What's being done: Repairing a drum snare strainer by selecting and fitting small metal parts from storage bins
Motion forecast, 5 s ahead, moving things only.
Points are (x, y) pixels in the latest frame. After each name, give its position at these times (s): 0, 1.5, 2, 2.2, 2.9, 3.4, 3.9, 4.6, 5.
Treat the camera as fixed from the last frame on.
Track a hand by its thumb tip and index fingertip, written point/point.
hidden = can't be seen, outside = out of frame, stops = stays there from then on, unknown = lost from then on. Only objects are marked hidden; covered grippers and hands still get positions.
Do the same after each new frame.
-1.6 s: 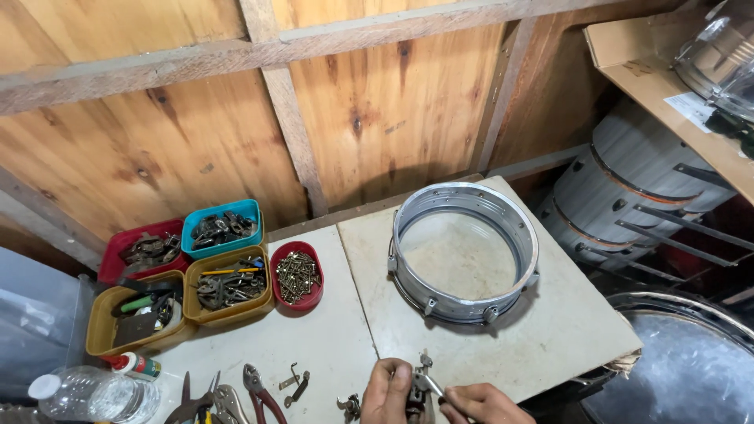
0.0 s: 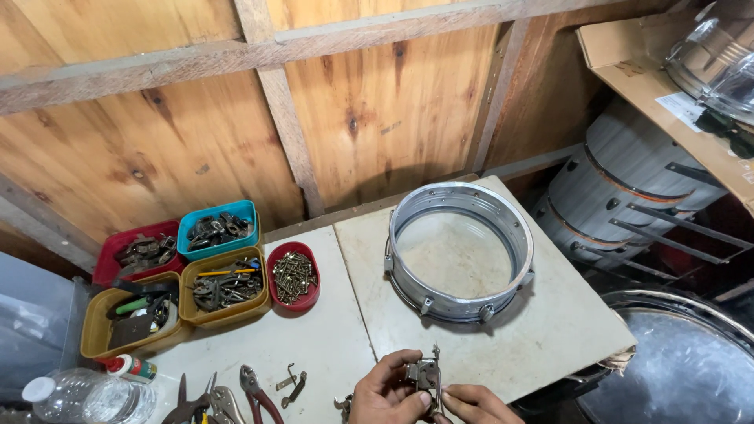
metal snare strainer with lever: (429, 379) (430, 378) (441, 383) (439, 381) (432, 375) (421, 376) (430, 382) (440, 369) (439, 373)
left hand: (425, 394)/(421, 357) (431, 398)/(418, 362) (441, 401)/(432, 381) (438, 401)/(430, 371) (425, 387)/(413, 352) (401, 373)/(407, 362) (417, 384)/(419, 364) (440, 410)/(435, 412) (440, 416)/(432, 413)
right hand: outside/(439, 397) outside/(438, 415) (443, 417)/(447, 416) (440, 419)/(441, 409) (437, 416)/(439, 393) (439, 402)/(436, 390) (446, 387)/(440, 344) (442, 367)/(447, 336) (440, 372)/(446, 341)

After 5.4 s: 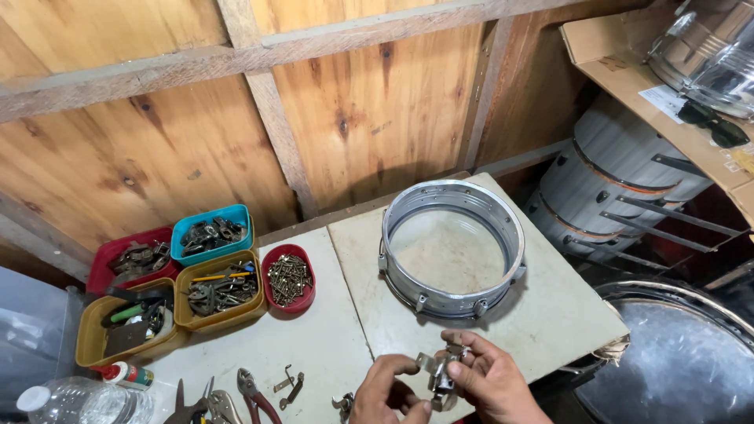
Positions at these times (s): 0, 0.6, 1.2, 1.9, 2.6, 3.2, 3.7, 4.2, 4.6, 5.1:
metal snare strainer with lever: (443, 373) (442, 379) (435, 383) (458, 397) (446, 406) (450, 368) (442, 363) (440, 365) stops
left hand: (427, 403)/(420, 373) (447, 403)/(427, 364) (424, 375)/(412, 406) (437, 414)/(439, 396) (426, 386)/(423, 405) (409, 374)/(431, 390) (427, 388)/(430, 397) (430, 398)/(417, 394) stops
right hand: (451, 365)/(444, 335) (446, 377)/(441, 339) (435, 403)/(430, 354) (474, 407)/(451, 361) (458, 416)/(447, 383) (456, 367)/(461, 342) (449, 361)/(454, 343) (445, 362)/(452, 344) (442, 366)/(450, 347) (439, 365)/(447, 347)

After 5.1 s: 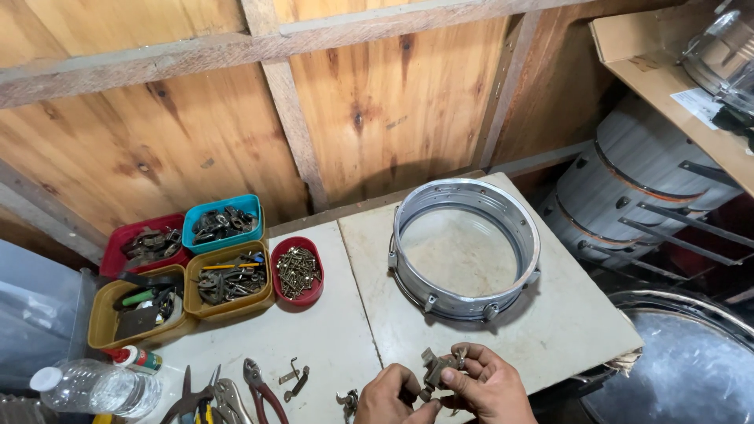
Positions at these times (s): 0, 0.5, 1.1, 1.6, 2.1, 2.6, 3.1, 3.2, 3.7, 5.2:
left hand: (438, 406)/(416, 398) (431, 402)/(421, 387) (430, 397)/(431, 394) (438, 403)/(425, 398) (440, 407)/(420, 396) (438, 409)/(432, 406) (435, 404)/(433, 408) (434, 404)/(429, 408) (441, 409)/(427, 391) (424, 375)/(412, 351)
right hand: (446, 369)/(454, 351) (445, 368)/(453, 351) (447, 366)/(456, 351) (446, 370)/(454, 353) (446, 371)/(454, 355) (445, 374)/(453, 357) (444, 380)/(453, 357) (443, 379)/(453, 357) (443, 372)/(448, 349) (460, 387)/(463, 376)

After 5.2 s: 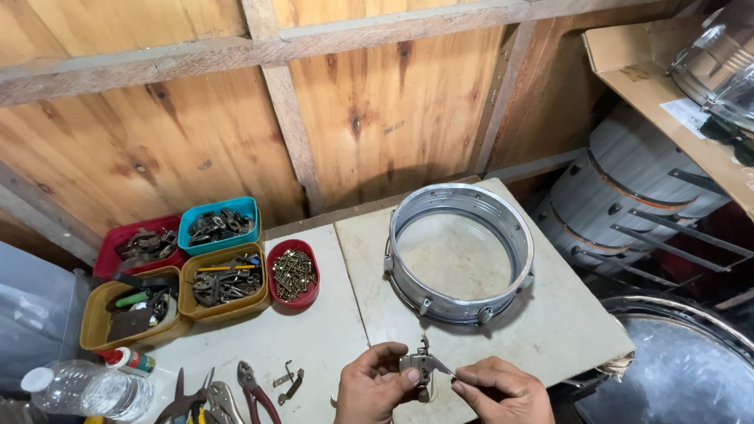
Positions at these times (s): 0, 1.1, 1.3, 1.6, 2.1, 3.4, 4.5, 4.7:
metal snare strainer with lever: (421, 367) (422, 365) (421, 365) (418, 364) (417, 364) (418, 367) (449, 392) (446, 406)
left hand: (417, 373)/(406, 350) (417, 367)/(406, 343) (414, 368)/(404, 344) (411, 369)/(405, 344) (412, 370)/(402, 344) (414, 373)/(405, 342) (421, 416)/(421, 396) (422, 409)/(418, 399)
right hand: (452, 384)/(456, 374) (431, 398)/(436, 385) (439, 389)/(443, 384) (452, 378)/(455, 379) (446, 381)/(449, 376) (443, 387)/(448, 388) (452, 411)/(451, 369) (458, 418)/(441, 380)

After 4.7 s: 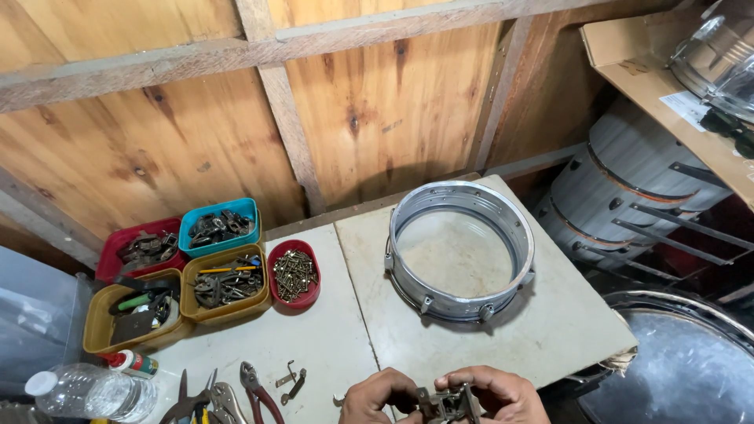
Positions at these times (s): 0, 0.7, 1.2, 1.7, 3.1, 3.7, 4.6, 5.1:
metal snare strainer with lever: (449, 406) (459, 418) (459, 415) (449, 413) (437, 374) (435, 373) (424, 372) (431, 365)
left hand: (425, 409)/(421, 399) (431, 422)/(431, 413) (432, 411)/(441, 419) (419, 378)/(423, 416) (409, 372)/(415, 364) (421, 384)/(413, 367) (399, 374)/(409, 367) (409, 372)/(413, 363)
right hand: (461, 418)/(444, 379) outside/(457, 396) outside/(470, 398) (485, 423)/(454, 399) (452, 379)/(448, 367) (450, 364)/(446, 359) (448, 377)/(445, 351) (450, 358)/(445, 341)

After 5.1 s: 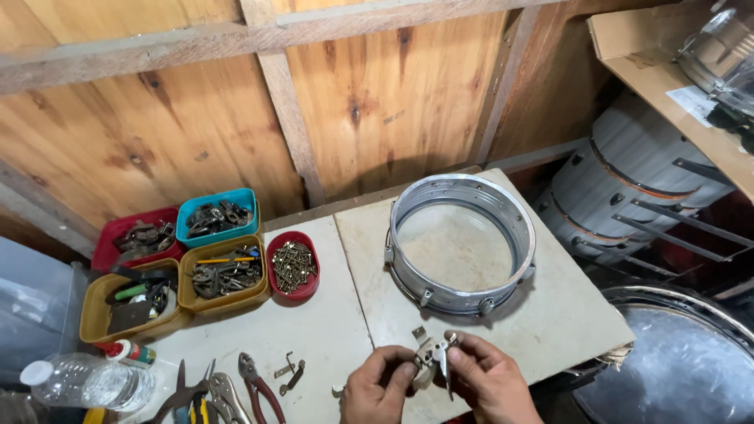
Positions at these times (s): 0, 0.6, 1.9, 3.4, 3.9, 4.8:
metal snare strainer with lever: (431, 358) (388, 334) (417, 352) (425, 401) (418, 406) (433, 400)
left hand: (409, 365)/(413, 355) (381, 364)/(371, 354) (386, 373)/(389, 359) (409, 393)/(400, 380) (409, 403)/(413, 374) (431, 399)/(441, 364)
right hand: (450, 351)/(445, 334) (399, 334)/(406, 303) (432, 361)/(433, 320) outside/(458, 382) outside/(456, 410) outside/(478, 412)

